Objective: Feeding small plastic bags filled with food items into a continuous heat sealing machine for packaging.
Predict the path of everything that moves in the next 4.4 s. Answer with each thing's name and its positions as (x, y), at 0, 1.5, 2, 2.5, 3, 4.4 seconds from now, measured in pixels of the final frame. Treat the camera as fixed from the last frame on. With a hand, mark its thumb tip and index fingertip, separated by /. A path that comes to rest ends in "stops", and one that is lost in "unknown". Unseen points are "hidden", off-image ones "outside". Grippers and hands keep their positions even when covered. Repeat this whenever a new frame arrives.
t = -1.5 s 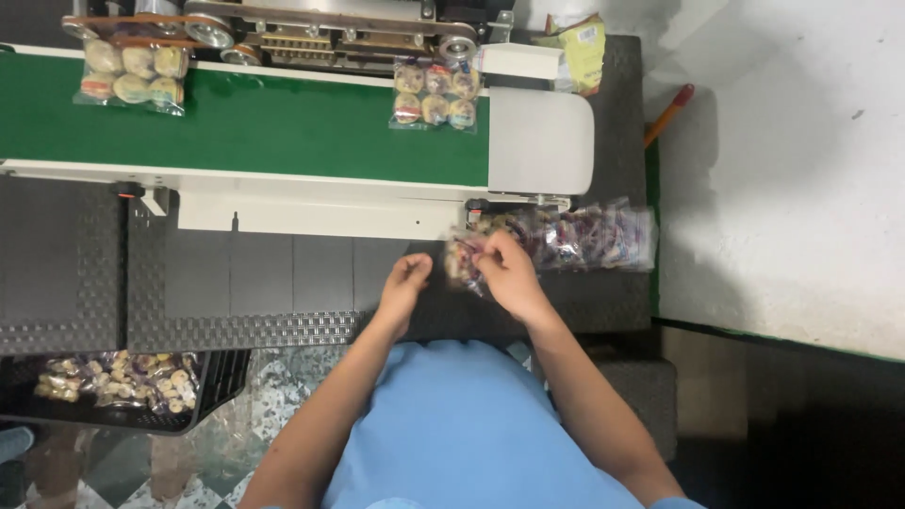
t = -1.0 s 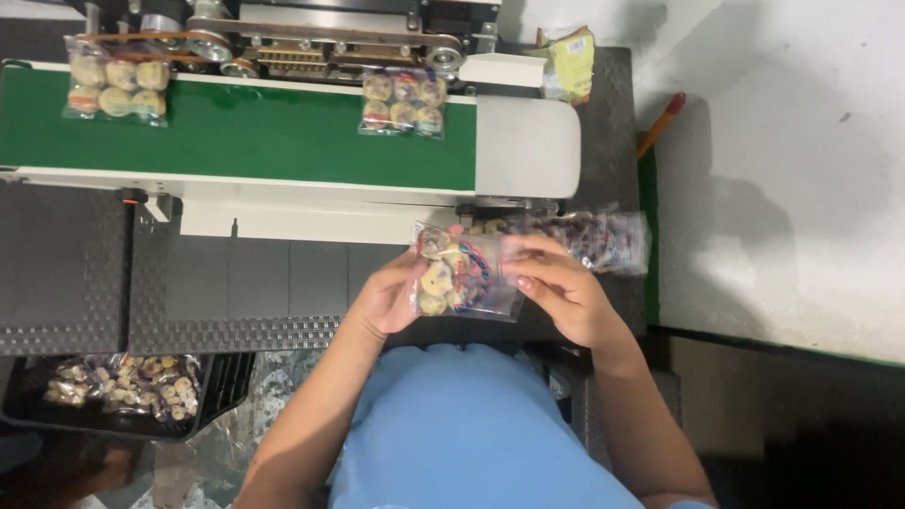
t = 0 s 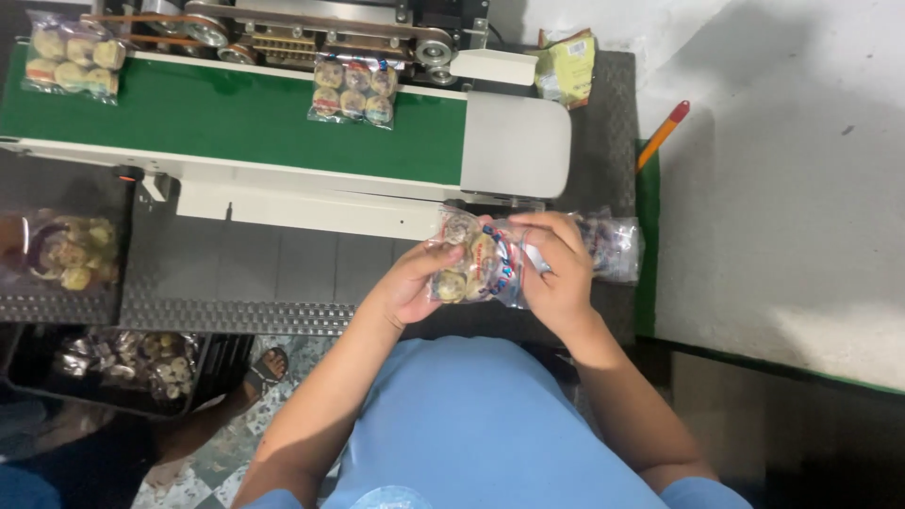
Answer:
clear bag of round pastries: (478, 262) (438, 246) (439, 202) (454, 173) (475, 125) (469, 63)
left hand: (466, 245)/(488, 233) (442, 229)/(451, 227) (447, 187)/(451, 173) (435, 156)/(433, 152) (435, 123)/(409, 133) (393, 126)/(386, 114)
right hand: (515, 243)/(511, 237) (500, 253)/(483, 224) (478, 196)/(489, 192) (543, 156)/(534, 158) (524, 122)/(531, 112) (497, 67)/(507, 73)

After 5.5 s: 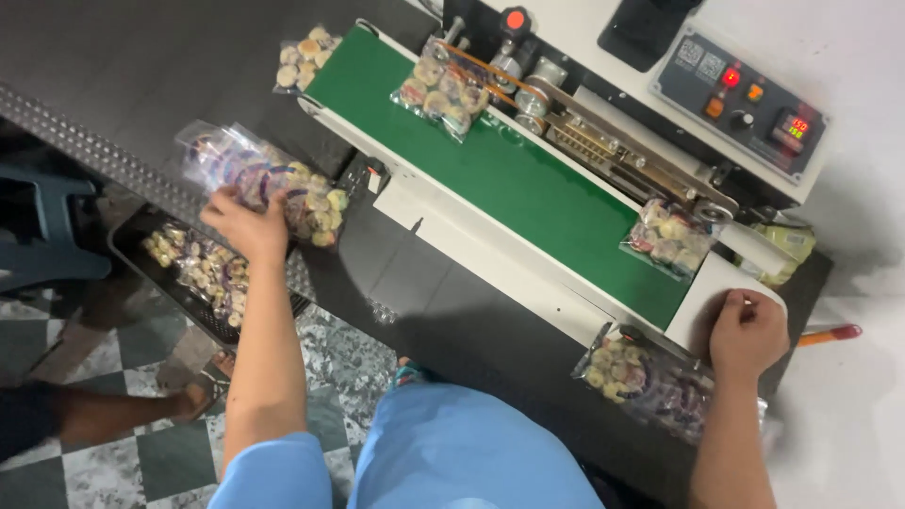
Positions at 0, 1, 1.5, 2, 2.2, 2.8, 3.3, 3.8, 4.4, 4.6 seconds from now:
clear bag of round pastries: (294, 201) (423, 272) (551, 294) (641, 342) (663, 357) (668, 357) (620, 335) (626, 362) (674, 353) (695, 336)
left hand: (281, 195)/(239, 197) (407, 248)/(414, 250) (572, 340)/(569, 306) (702, 401)/(698, 371) (732, 462)/(752, 402) (709, 450)/(732, 406) (654, 411)/(661, 361) (703, 395)/(712, 384) (741, 379)/(707, 384) (746, 363)/(772, 358)
right hand: (742, 297)/(739, 300) (521, 322)/(540, 301) (558, 356)/(584, 316) (677, 464)/(736, 382) (710, 467)/(762, 402) (711, 451)/(741, 417) (643, 394)/(670, 372) (694, 402)/(707, 394) (801, 405)/(813, 415) (833, 392)/(845, 392)

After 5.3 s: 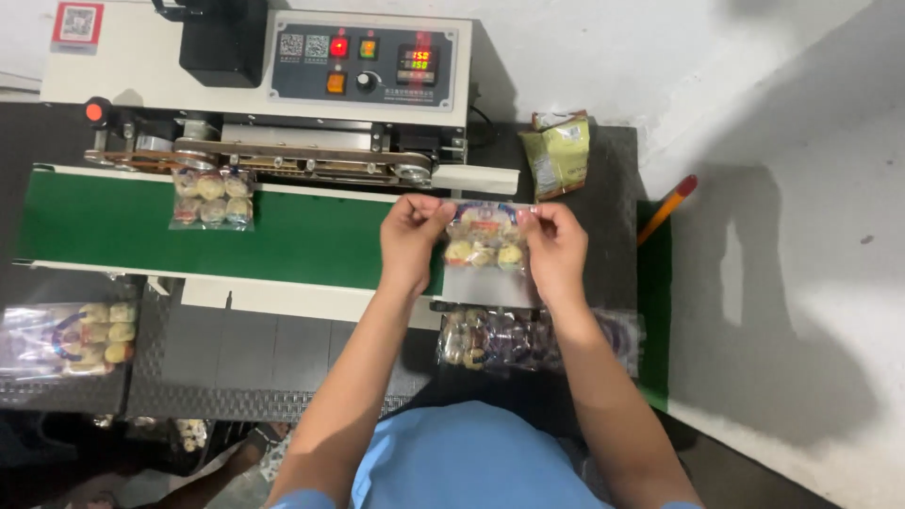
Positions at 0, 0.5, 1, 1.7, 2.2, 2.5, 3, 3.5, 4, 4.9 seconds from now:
clear bag of round pastries: (486, 235) (460, 208) (436, 191) stops
clear bag of round pastries: hidden hidden hidden (194, 338) (194, 338) (194, 338) (191, 342) (424, 349) (471, 285) (451, 207)
left hand: (452, 209)/(436, 212) (393, 223)/(384, 218) (366, 279)/(363, 273) (179, 350)/(150, 350) (157, 342)/(73, 349) (139, 357)/(113, 385) (225, 355)/(216, 363) (406, 314)/(403, 312) (434, 256)/(444, 244) (370, 220)/(359, 218)
right hand: (521, 215)/(528, 216) (487, 175)/(492, 179) (528, 234)/(532, 232) (523, 251)/(524, 254) (521, 252)/(521, 256) (522, 252)/(525, 256) (426, 328)/(417, 322) (460, 307)/(484, 314) (509, 248)/(511, 237) (503, 162)/(505, 167)

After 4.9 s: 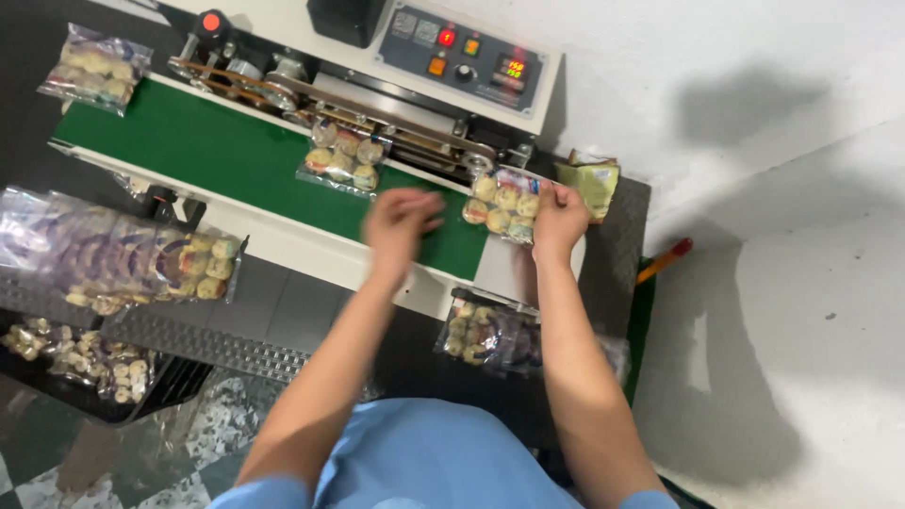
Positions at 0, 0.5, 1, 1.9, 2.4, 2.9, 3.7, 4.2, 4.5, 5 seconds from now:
clear bag of round pastries: (506, 205) (464, 204) (329, 162) stops
clear bag of round pastries: (195, 266) (195, 266) (216, 270) (489, 309) (500, 267) (529, 234) (497, 204) (443, 202) stops
clear bag of round pastries: hidden hidden hidden (212, 267) (212, 267) (212, 267) (212, 267) (222, 268) (215, 271) (425, 321)
left hand: (426, 199)/(414, 196) (177, 291)/(154, 293) (178, 291)/(163, 295) (467, 293)/(462, 291) (459, 248)/(469, 232) (504, 208)/(495, 203) (189, 280)/(162, 274) (199, 294)/(189, 299) (221, 286)/(216, 285) (392, 285)/(363, 291)
right hand: (547, 182)/(548, 187) (557, 198)/(554, 197) (552, 217)/(553, 220) (504, 287)/(517, 290) (527, 264)/(533, 247) (565, 225)/(569, 234) (553, 194)/(556, 195) (536, 234)/(536, 236) (415, 285)/(409, 266) (454, 295)/(466, 293)

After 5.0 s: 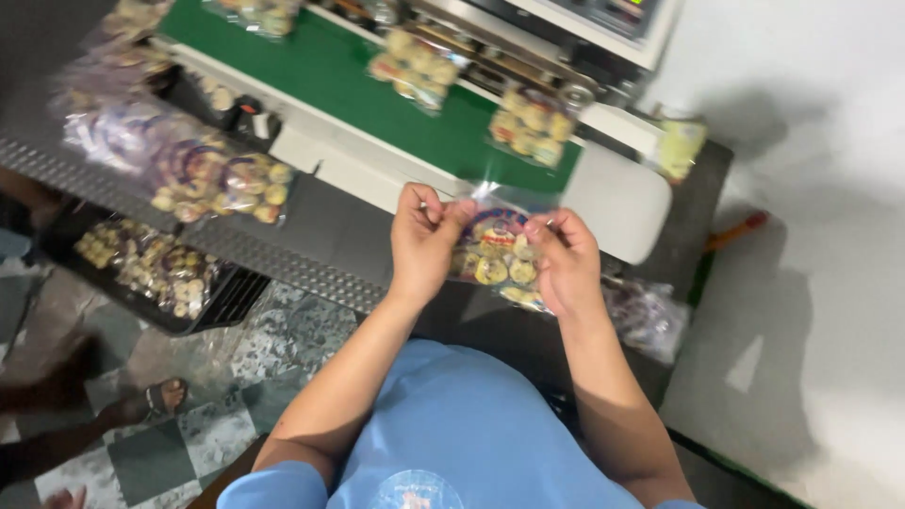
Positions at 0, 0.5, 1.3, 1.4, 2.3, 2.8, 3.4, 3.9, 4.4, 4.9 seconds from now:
clear bag of round pastries: (498, 243) (598, 231) (596, 149) (583, 143) (505, 93) stops
clear bag of round pastries: hidden hidden hidden hidden (130, 34) outside (446, 181) (603, 182) (632, 155) (620, 155)
left hand: (469, 204)/(439, 208) (557, 214)/(572, 195) (541, 148)/(535, 137) (454, 138)/(454, 130) (74, 23)/(63, 70) outside (425, 119)/(430, 115) (561, 158)/(539, 163) (580, 164)/(594, 144) (581, 123)/(555, 124)
right hand: (525, 226)/(536, 225) (610, 240)/(631, 215) (637, 138)/(636, 140) (629, 137)/(632, 138) (624, 169)/(620, 177) (630, 170)/(624, 185) (451, 191)/(457, 146) (635, 168)/(642, 175) (642, 177)/(657, 155) (651, 143)/(648, 151)

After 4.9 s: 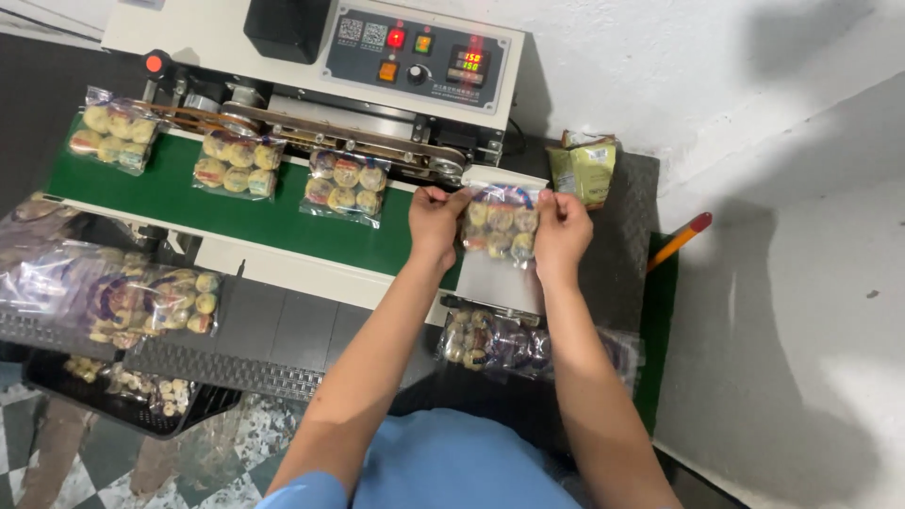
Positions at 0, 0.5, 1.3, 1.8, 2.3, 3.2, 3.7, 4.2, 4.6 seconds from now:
clear bag of round pastries: (502, 222) (421, 203) (307, 202) stops
clear bag of round pastries: (34, 223) (34, 223) (34, 223) (29, 226) (71, 218) (251, 309) (389, 308) (354, 317) (369, 307)
left hand: (468, 190)/(445, 195) (66, 216)/(60, 226) (24, 227)/(12, 256) outside/(0, 238) (56, 242)/(71, 227) (222, 296)/(227, 296) (371, 298)/(362, 293) (325, 308)/(326, 304) (341, 290)/(326, 289)
right hand: (546, 193)/(545, 200) (522, 182)/(527, 182) (533, 184)/(531, 198) (534, 190)/(530, 201) (539, 191)/(536, 200) (534, 195)/(532, 200) (504, 196)/(503, 199) (478, 246)/(476, 249) (370, 307)/(379, 296)

